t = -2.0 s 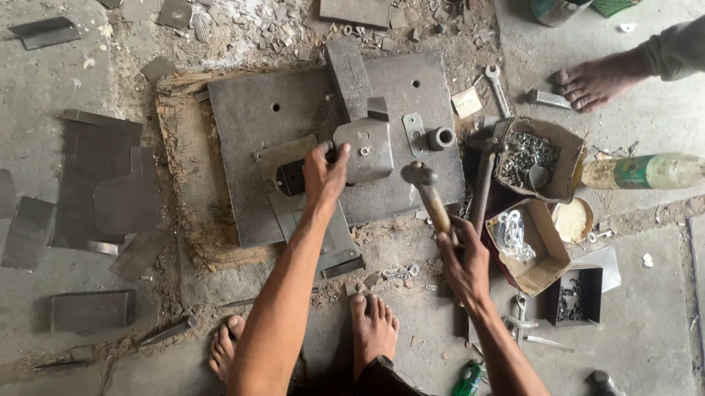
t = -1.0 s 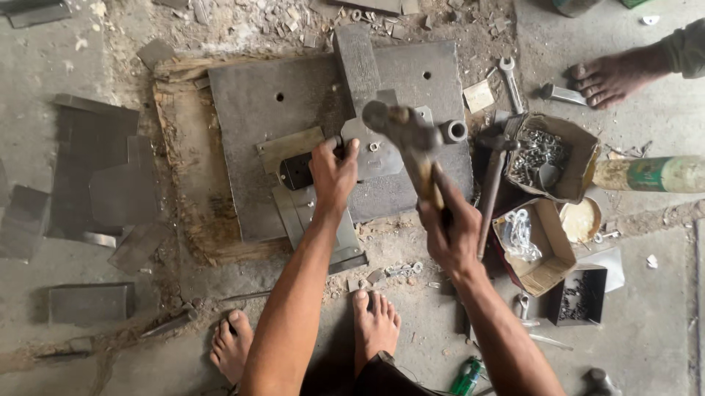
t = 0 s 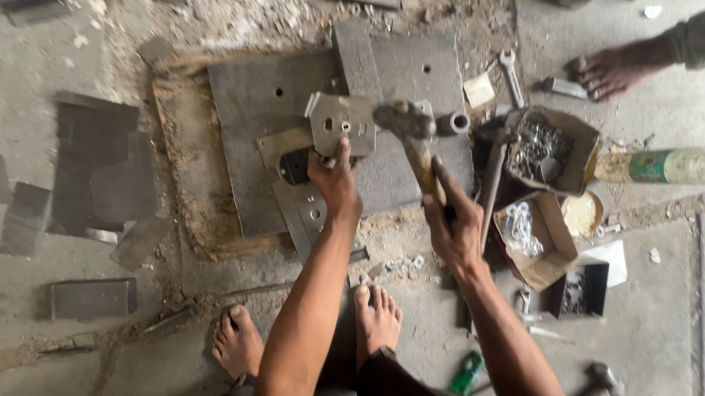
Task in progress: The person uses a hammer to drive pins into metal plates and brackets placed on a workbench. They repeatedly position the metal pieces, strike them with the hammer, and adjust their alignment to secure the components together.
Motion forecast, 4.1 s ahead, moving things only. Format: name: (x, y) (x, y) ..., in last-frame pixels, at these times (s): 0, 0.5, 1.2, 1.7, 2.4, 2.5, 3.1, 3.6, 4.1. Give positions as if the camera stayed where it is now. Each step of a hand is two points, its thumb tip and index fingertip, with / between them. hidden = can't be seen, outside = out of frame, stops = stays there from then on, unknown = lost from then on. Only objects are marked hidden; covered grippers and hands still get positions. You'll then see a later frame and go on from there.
ball-peen hammer with light wooden handle: (424, 165) (420, 158) (411, 157) (411, 154) (463, 170) (472, 169) (405, 150) (429, 151) (419, 157)
slotted metal plate with cut corners: (344, 126) (354, 147) (358, 144) (359, 144) (379, 121) (372, 132) (368, 140) (364, 125) (352, 119)
left hand: (344, 138)/(334, 132) (365, 154)/(362, 151) (370, 153)/(372, 152) (371, 152)/(368, 149) (355, 152)/(355, 146) (353, 156)/(356, 152) (353, 158)/(354, 160) (352, 151)/(354, 146) (357, 146)/(351, 152)
right hand: (431, 193)/(442, 158) (428, 188)/(437, 151) (415, 186)/(425, 152) (416, 184)/(426, 151) (461, 205)/(478, 168) (471, 207)/(491, 170) (415, 174)/(418, 139) (434, 183)/(442, 150) (430, 189)/(437, 153)

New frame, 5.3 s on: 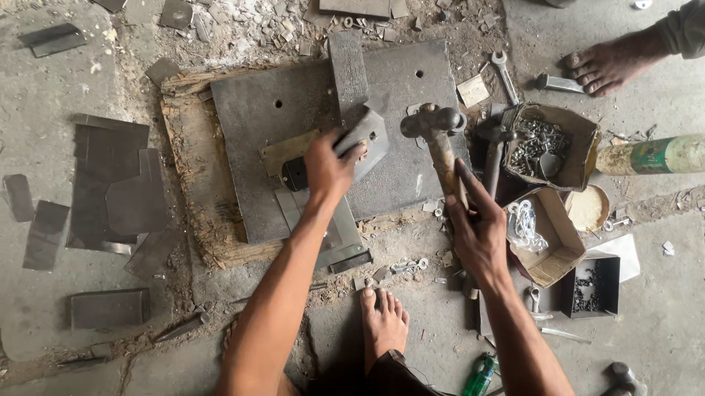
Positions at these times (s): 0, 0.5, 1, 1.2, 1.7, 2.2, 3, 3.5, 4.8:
ball-peen hammer with light wooden handle: (445, 165) (402, 158) (385, 149) (384, 148) (430, 218) (413, 235) stops
slotted metal plate with cut corners: (362, 140) (354, 148) (349, 141) (350, 137) (383, 203) (356, 225) (319, 219) (326, 218) (330, 220)
large rectangular plate with pins and black lock: (303, 202) (303, 202) (303, 202) (303, 202) (303, 202) (303, 202) (298, 204) (307, 207) (317, 205)
left hand: (362, 146)/(351, 131) (343, 146)/(340, 149) (344, 143)/(338, 146) (342, 140)/(332, 143) (374, 224)/(368, 223) (339, 243)/(318, 216) (296, 232)/(279, 229) (310, 236)/(288, 223) (312, 227)/(289, 213)
right hand: (451, 197)/(461, 161) (420, 188)/(424, 153) (399, 172)/(400, 140) (397, 170)/(398, 138) (434, 234)/(440, 225) (375, 220)/(372, 205) (351, 222)/(354, 211) (348, 211)/(349, 206) (350, 215)/(350, 207)

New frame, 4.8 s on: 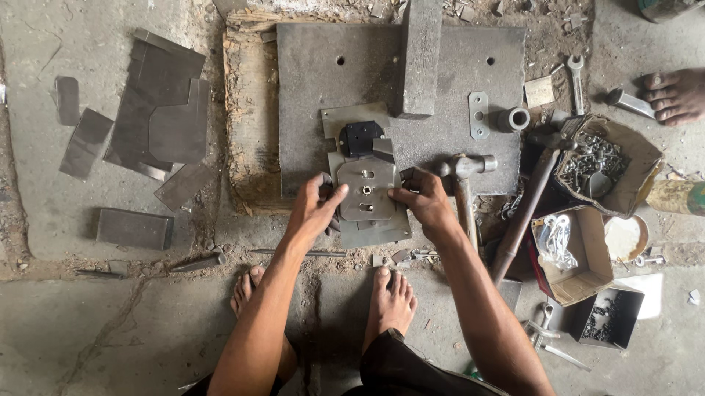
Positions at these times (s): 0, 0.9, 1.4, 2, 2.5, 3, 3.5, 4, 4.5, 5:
slotted metal plate with cut corners: (367, 190) hidden hidden (348, 183) (347, 184) (348, 191) (237, 233) (229, 238) (215, 238) (215, 238)
large rectangular plate with pins and black lock: (365, 168) (408, 236) (429, 342) (345, 168) (345, 158) stops
small oblong metal strip with holes: (479, 116) (479, 116) (479, 116) (479, 116) (479, 116) (479, 116) (479, 116) (479, 116) (496, 114) (435, 165)
left hand: (349, 193)/(326, 176) (346, 225)/(336, 223) (345, 289)/(326, 287) (326, 186)/(316, 186) (344, 222)/(329, 153) (344, 232)/(341, 156) (233, 277)/(216, 201) (246, 259)/(207, 232) (339, 216)/(339, 201) (437, 168)/(435, 163)
right hand: (390, 189)/(391, 181) (453, 192)/(467, 206) (480, 244)/(495, 268) (376, 191)/(380, 183) (407, 233)/(403, 227) (410, 272)/(408, 265) (415, 258)/(417, 247) (407, 227)/(409, 226) (487, 135)/(503, 124) (462, 183)/(457, 177)

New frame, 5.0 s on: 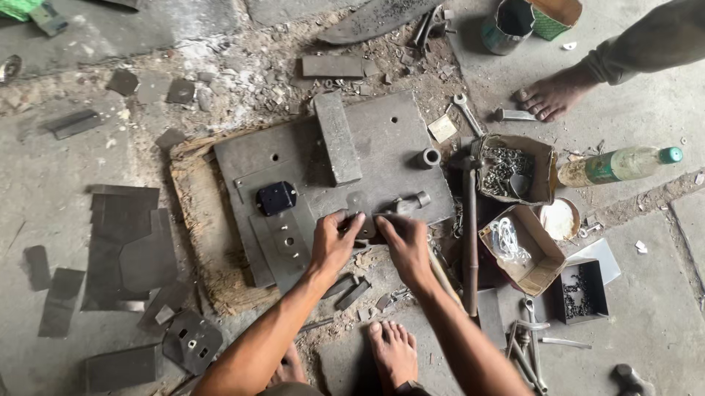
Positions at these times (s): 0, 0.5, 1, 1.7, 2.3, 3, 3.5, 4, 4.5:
ball-peen hammer with light wooden handle: (434, 259) (421, 223) (374, 196) (386, 187) (391, 187) (351, 179) (365, 290) (358, 314) (363, 317)
small oblong metal strip with holes: (359, 215) (340, 194) (342, 194) (339, 195) (315, 171) (317, 172) (167, 368) (182, 352) (177, 345)
left hand: (361, 217)/(360, 212) (340, 191)/(341, 197) (343, 191)/(344, 201) (336, 192)/(329, 188) (310, 171)/(312, 176) (313, 176)/(306, 180) (196, 385)/(185, 373) (215, 367)/(196, 358) (207, 359)/(197, 351)
right hand: (385, 221)/(380, 217) (422, 250)/(426, 221) (383, 224)/(387, 186) (397, 215)/(400, 182) (408, 229)/(420, 190) (378, 211)/(377, 176) (421, 270)/(421, 244) (413, 270)/(411, 241) (426, 278)/(415, 259)

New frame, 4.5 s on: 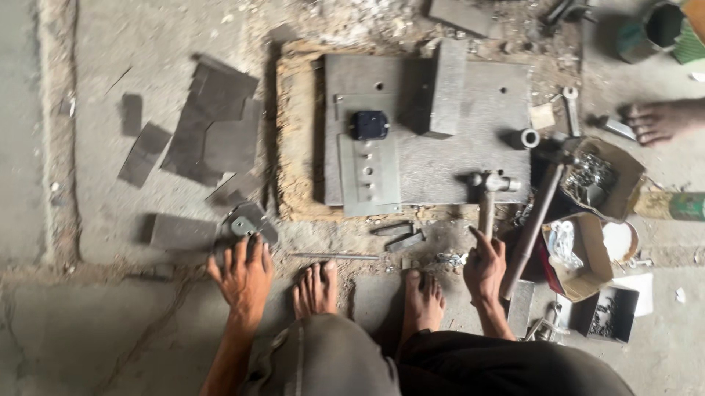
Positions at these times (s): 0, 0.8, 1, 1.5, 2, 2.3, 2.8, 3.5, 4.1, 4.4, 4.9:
ball-peen hammer with light wooden handle: (487, 222) (510, 290) stops
large rectangular plate with pins and black lock: (369, 157) (367, 158) (366, 157) (395, 211) (337, 216) (291, 213) (294, 202) (373, 221) (448, 248) (432, 198) (430, 190)
rectangular steel block: (446, 88) (446, 88) (446, 88) (446, 88) (452, 81) (461, 84) (437, 124) (455, 88) stops
long hammer with dark handle: (535, 220) (535, 220) (535, 220) (535, 220) (535, 220) (535, 220) (535, 220) (535, 220) (531, 211) (557, 225) (582, 221)
left hand: (264, 247)/(257, 237) (374, 144)/(373, 103) (373, 145)/(369, 104) (403, 173)/(399, 137) (327, 175)/(326, 181) (269, 169)/(268, 171) (258, 145)/(254, 144) (375, 135)/(371, 137) (472, 189)/(467, 146) (447, 121)/(408, 103) (440, 108)/(397, 102)
right hand: (478, 252)/(474, 231) (472, 322)/(475, 309) (472, 315)/(480, 302) (431, 241)/(422, 227) (421, 126)/(474, 105) (450, 117)/(485, 94) (439, 124)/(439, 88) (482, 180)/(499, 148) (507, 282)/(534, 273) (517, 280)/(544, 267) (554, 258)/(549, 238)

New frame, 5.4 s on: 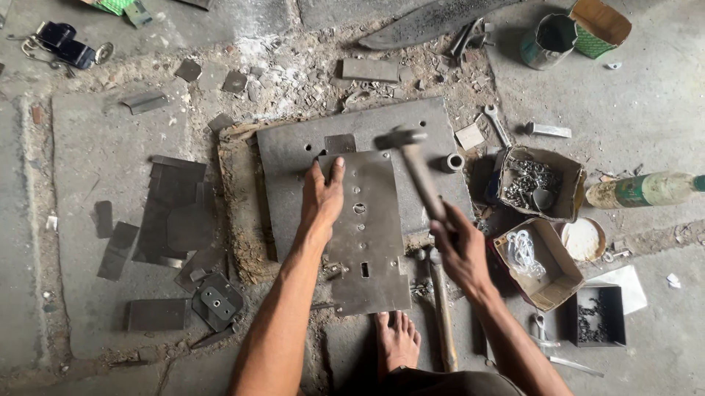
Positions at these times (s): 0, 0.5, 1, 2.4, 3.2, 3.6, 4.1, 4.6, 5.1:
large rectangular plate with pins and black lock: (362, 231) (359, 233) (359, 234) (355, 223) (333, 215) (332, 214) (337, 220) (361, 231) (368, 223)
long hammer with dark handle: (427, 192) (469, 196) (438, 205) (402, 190) (353, 147) (362, 154) (372, 162) (424, 151) (431, 173)
left hand: (340, 158)/(315, 158) (336, 157)/(305, 154) (338, 157)/(308, 153) (330, 150)/(309, 144) (320, 156)/(339, 151) (322, 153)/(342, 149) (329, 159)/(341, 148) (333, 148)/(337, 163) (336, 144)/(338, 156)
right hand: (437, 225)/(442, 203) (447, 225)/(456, 205) (415, 235)/(425, 210) (435, 204)/(422, 166) (425, 189)/(423, 147) (418, 190)/(412, 151) (420, 198)/(410, 162) (458, 187)/(460, 145) (448, 195)/(443, 154)

